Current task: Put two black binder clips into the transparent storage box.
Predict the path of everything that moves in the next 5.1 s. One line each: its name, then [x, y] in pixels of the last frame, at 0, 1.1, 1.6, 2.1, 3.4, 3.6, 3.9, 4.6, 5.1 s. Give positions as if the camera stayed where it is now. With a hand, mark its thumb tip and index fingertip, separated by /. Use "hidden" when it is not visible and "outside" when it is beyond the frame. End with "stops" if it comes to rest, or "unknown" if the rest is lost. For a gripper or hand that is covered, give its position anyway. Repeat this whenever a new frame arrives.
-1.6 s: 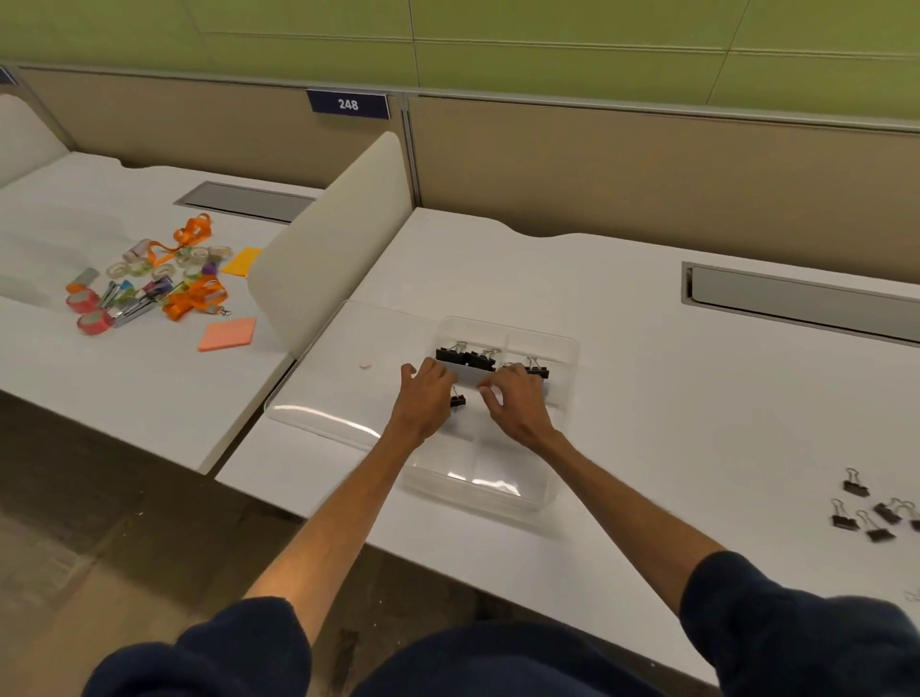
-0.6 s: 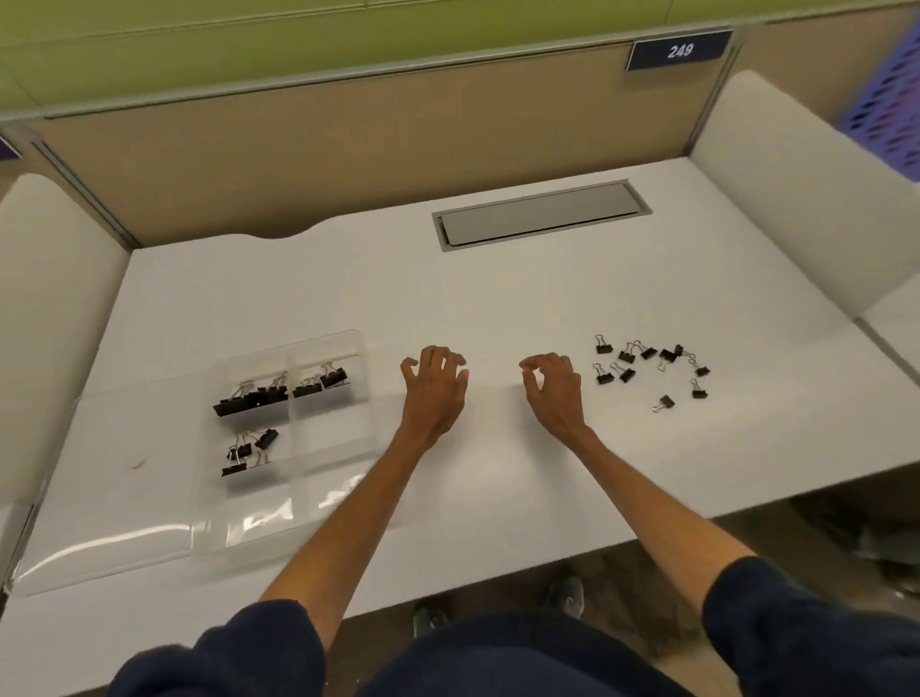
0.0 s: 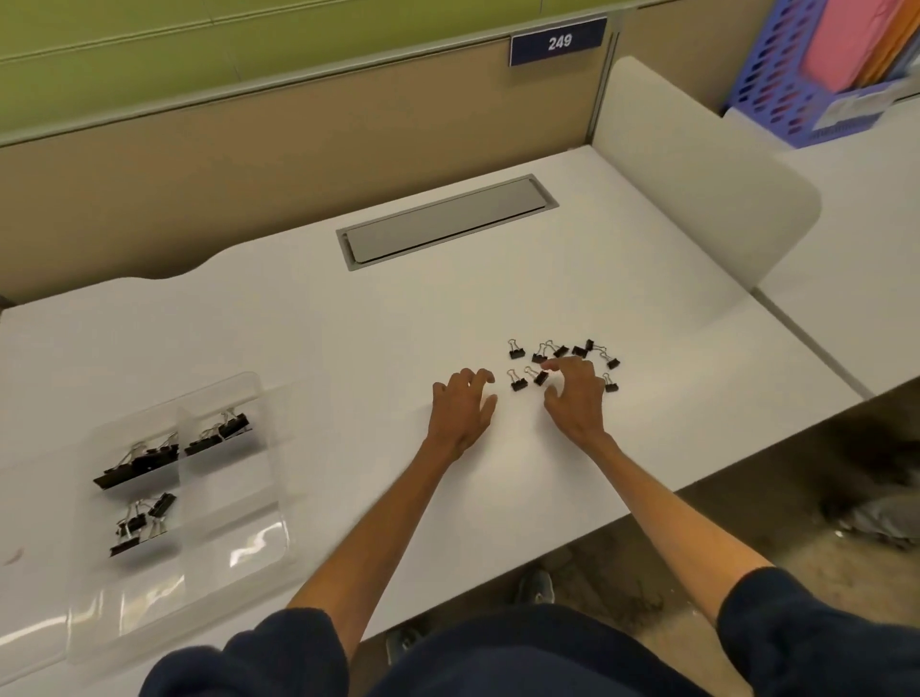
black binder clip: [519, 382] [511, 380] [503, 379] [444, 380] [229, 483] [225, 496] [224, 497] [221, 501] [219, 504]
black binder clip: [540, 377] [539, 378] [535, 370] [476, 369] [232, 460] [246, 477] [249, 490] stops
left hand: [490, 393]/[488, 379] [499, 380]/[510, 377] [491, 380]/[500, 373] [442, 385]/[446, 376] [220, 487]/[228, 467] [213, 501]/[228, 480] [217, 499]/[224, 499] [193, 456]/[207, 448] [313, 399]/[313, 404]
right hand: [554, 395]/[543, 369] [545, 382]/[540, 375] [544, 378]/[536, 364] [484, 378]/[470, 366] [235, 462]/[228, 453] [250, 473]/[239, 461] [245, 482]/[248, 488] [269, 443]/[241, 456] [385, 399]/[363, 399]

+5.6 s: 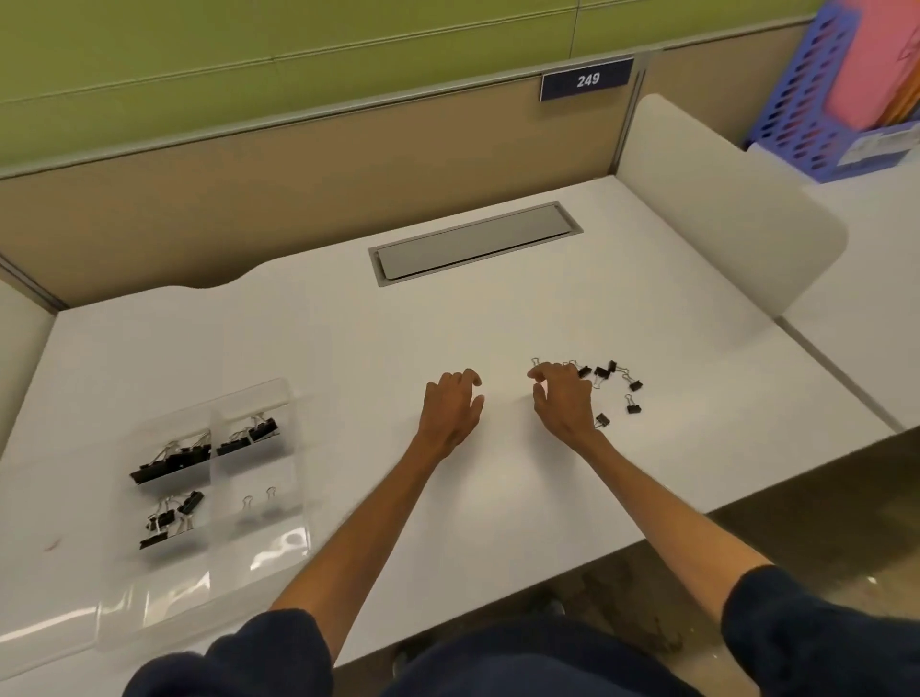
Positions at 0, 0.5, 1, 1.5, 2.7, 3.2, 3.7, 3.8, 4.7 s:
black binder clip: [536, 365] [536, 365] [531, 387] [492, 386] [247, 450] [239, 483] [246, 503] hidden hidden
black binder clip: [562, 376] [562, 376] [552, 382] [521, 378] [277, 434] [259, 470] [260, 490] [262, 493] hidden
left hand: [479, 395]/[474, 384] [540, 387]/[534, 358] [519, 389]/[529, 386] [472, 393]/[491, 380] [237, 455]/[246, 438] [237, 487]/[242, 477] [237, 499]/[240, 496] [239, 499]/[240, 498] [297, 420]/[308, 411]
right hand: [542, 388]/[532, 378] [573, 389]/[568, 367] [563, 382]/[550, 376] [539, 384]/[516, 374] [287, 437]/[272, 430] [260, 468]/[248, 466] [255, 493]/[249, 481] [251, 491]/[250, 483] [366, 411]/[350, 407]

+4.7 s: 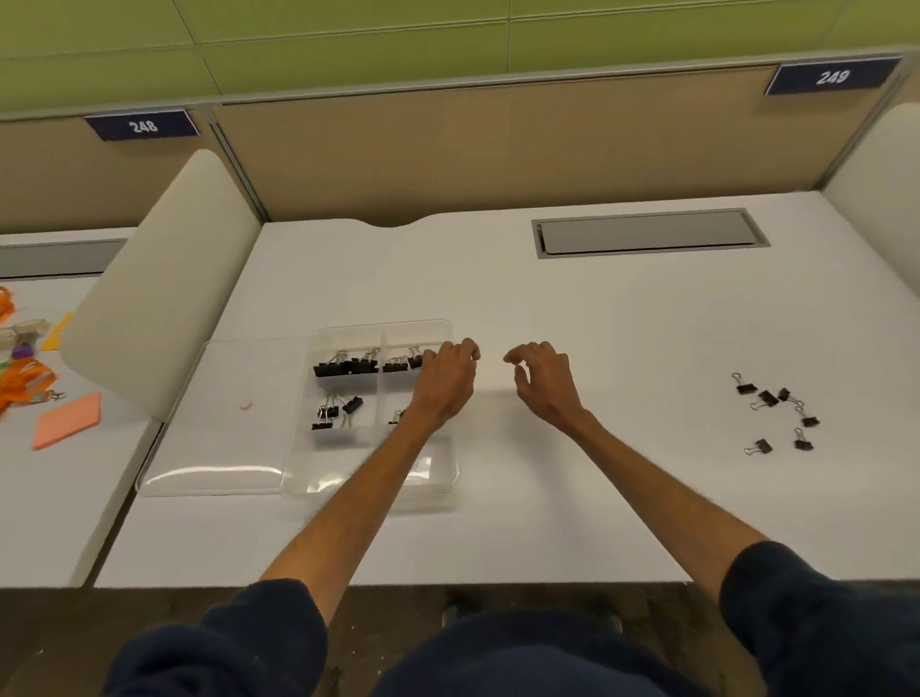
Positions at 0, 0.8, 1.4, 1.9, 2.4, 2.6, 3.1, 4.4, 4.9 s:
black binder clip: [746, 387] [746, 387] [746, 387] [750, 386] [696, 384] [675, 383] [622, 380] [402, 398] [401, 416]
black binder clip: [768, 398] [768, 398] [768, 398] [798, 405] [769, 404] [751, 396] [663, 366] [421, 396] [412, 411]
left hand: [464, 359]/[472, 354] [654, 390]/[650, 383] [778, 446]/[748, 417] [761, 394]/[758, 373] [726, 394]/[736, 395] [702, 387]/[708, 385] [610, 379]/[628, 373] [397, 400]/[395, 379] [385, 399]/[387, 380]
right hand: [524, 369]/[510, 361] [716, 389]/[704, 376] [787, 405]/[763, 382] [784, 400]/[787, 396] [780, 407]/[768, 395] [766, 404]/[751, 390] [681, 375]/[666, 360] [420, 400]/[420, 369] [415, 401]/[409, 374]

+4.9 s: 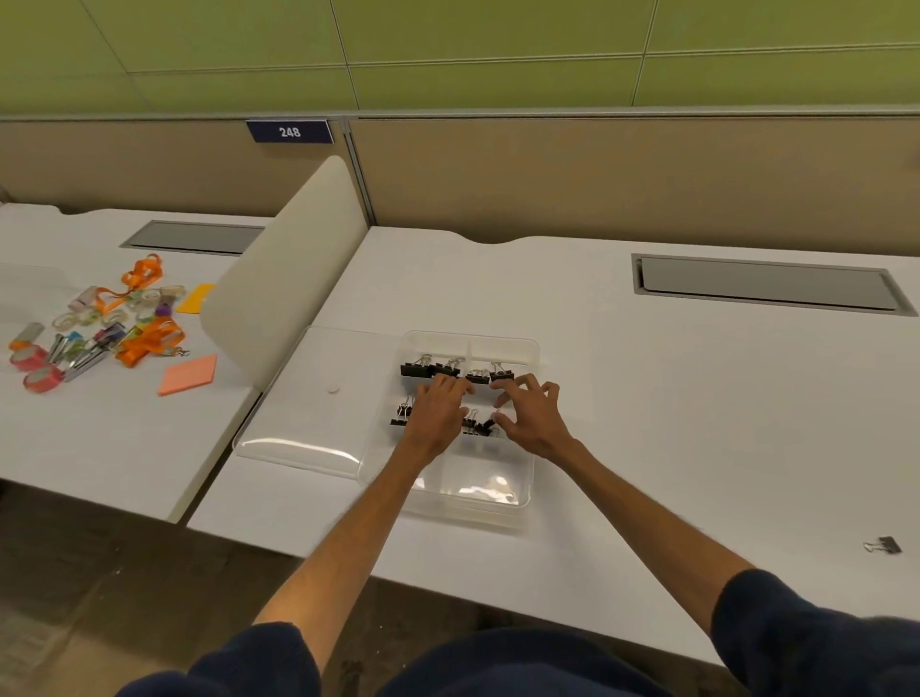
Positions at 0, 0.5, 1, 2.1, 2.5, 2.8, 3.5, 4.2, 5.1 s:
black binder clip: [487, 425] [507, 427] stops
black binder clip: [887, 545] [887, 545] [887, 545] [887, 545] [882, 535] [889, 538] [879, 519] [835, 493] [554, 391]
black binder clip: outside outside outside outside outside outside [919, 535] [884, 512] [599, 388]
left hand: [465, 408]/[470, 390] [490, 402]/[502, 391] [600, 408]/[598, 403] [905, 562]/[862, 519] [829, 502]/[867, 508] [916, 565]/[881, 533] [876, 530]/[882, 522] [830, 492]/[844, 482] [549, 394]/[555, 387]
right hand: [494, 416]/[492, 388] [567, 404]/[548, 389] [681, 413]/[669, 408] outside outside outside/[911, 526] outside/[913, 527] [878, 517]/[878, 507] [598, 395]/[591, 389]

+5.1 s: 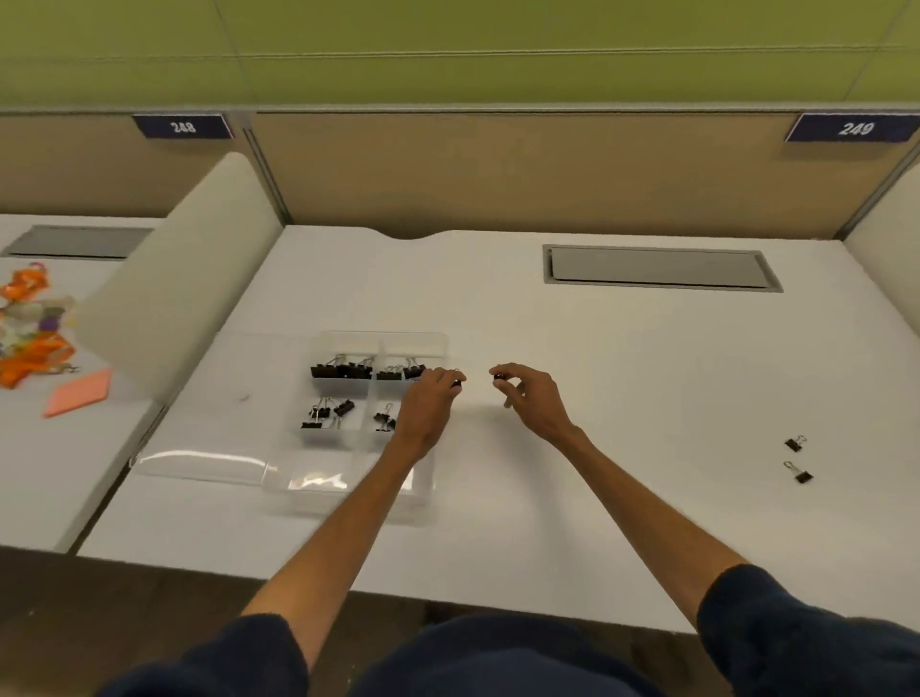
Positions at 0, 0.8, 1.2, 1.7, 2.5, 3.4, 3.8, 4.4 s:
black binder clip: [456, 382] [297, 453] [292, 459] [294, 463] stops
black binder clip: [500, 377] [331, 429] [319, 453] stops
black binder clip: [802, 476] [802, 476] [802, 476] [802, 476] [802, 476] [823, 487] [833, 492] [854, 504]
left hand: [452, 386]/[458, 379] [301, 456]/[287, 439] [293, 460]/[280, 452] [280, 452]/[283, 444] [437, 391]/[443, 390] [692, 447]/[697, 439] [752, 456]/[758, 444] [794, 461]/[823, 443]
right hand: [497, 383]/[491, 377] [324, 437]/[319, 413] [309, 460]/[302, 424] [352, 423]/[328, 417] [507, 380]/[493, 372] [789, 478]/[781, 453] [844, 511]/[825, 479] [862, 515]/[845, 491]

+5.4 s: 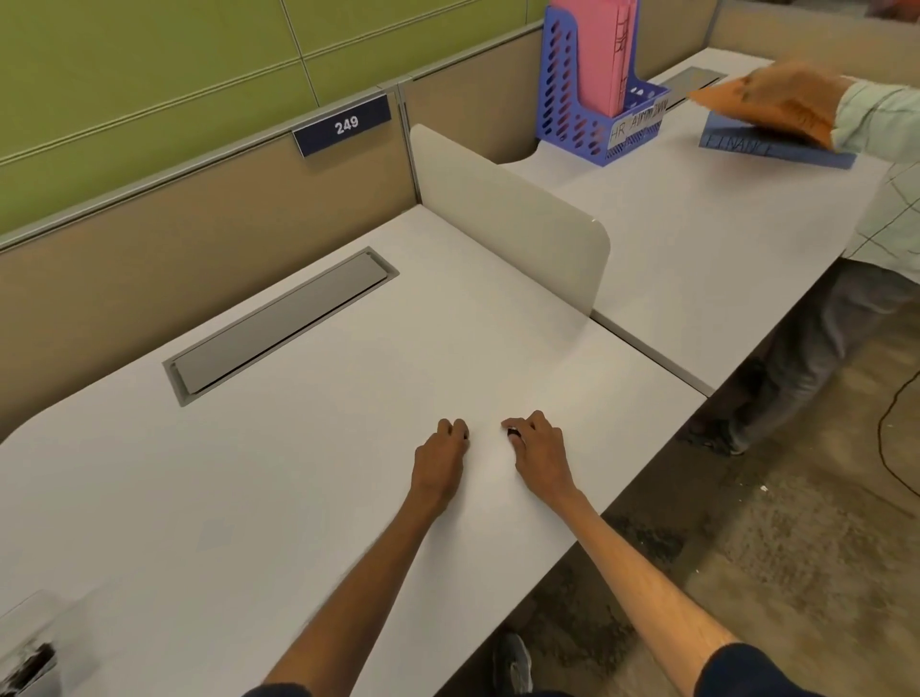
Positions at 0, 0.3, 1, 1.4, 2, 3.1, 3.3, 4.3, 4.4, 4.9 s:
black binder clip: [466, 435] [459, 443] [268, 529] [104, 657] outside hidden hidden outside stops
black binder clip: [513, 431] [504, 436] [303, 518] [134, 645] outside outside stops
left hand: [457, 444]/[459, 445] [451, 455]/[452, 451] [248, 558]/[253, 545] outside/[77, 681] outside outside outside outside outside outside
right hand: [520, 435]/[508, 426] [511, 440]/[499, 434] [310, 518]/[299, 507] [139, 648]/[128, 627] outside outside outside outside outside outside

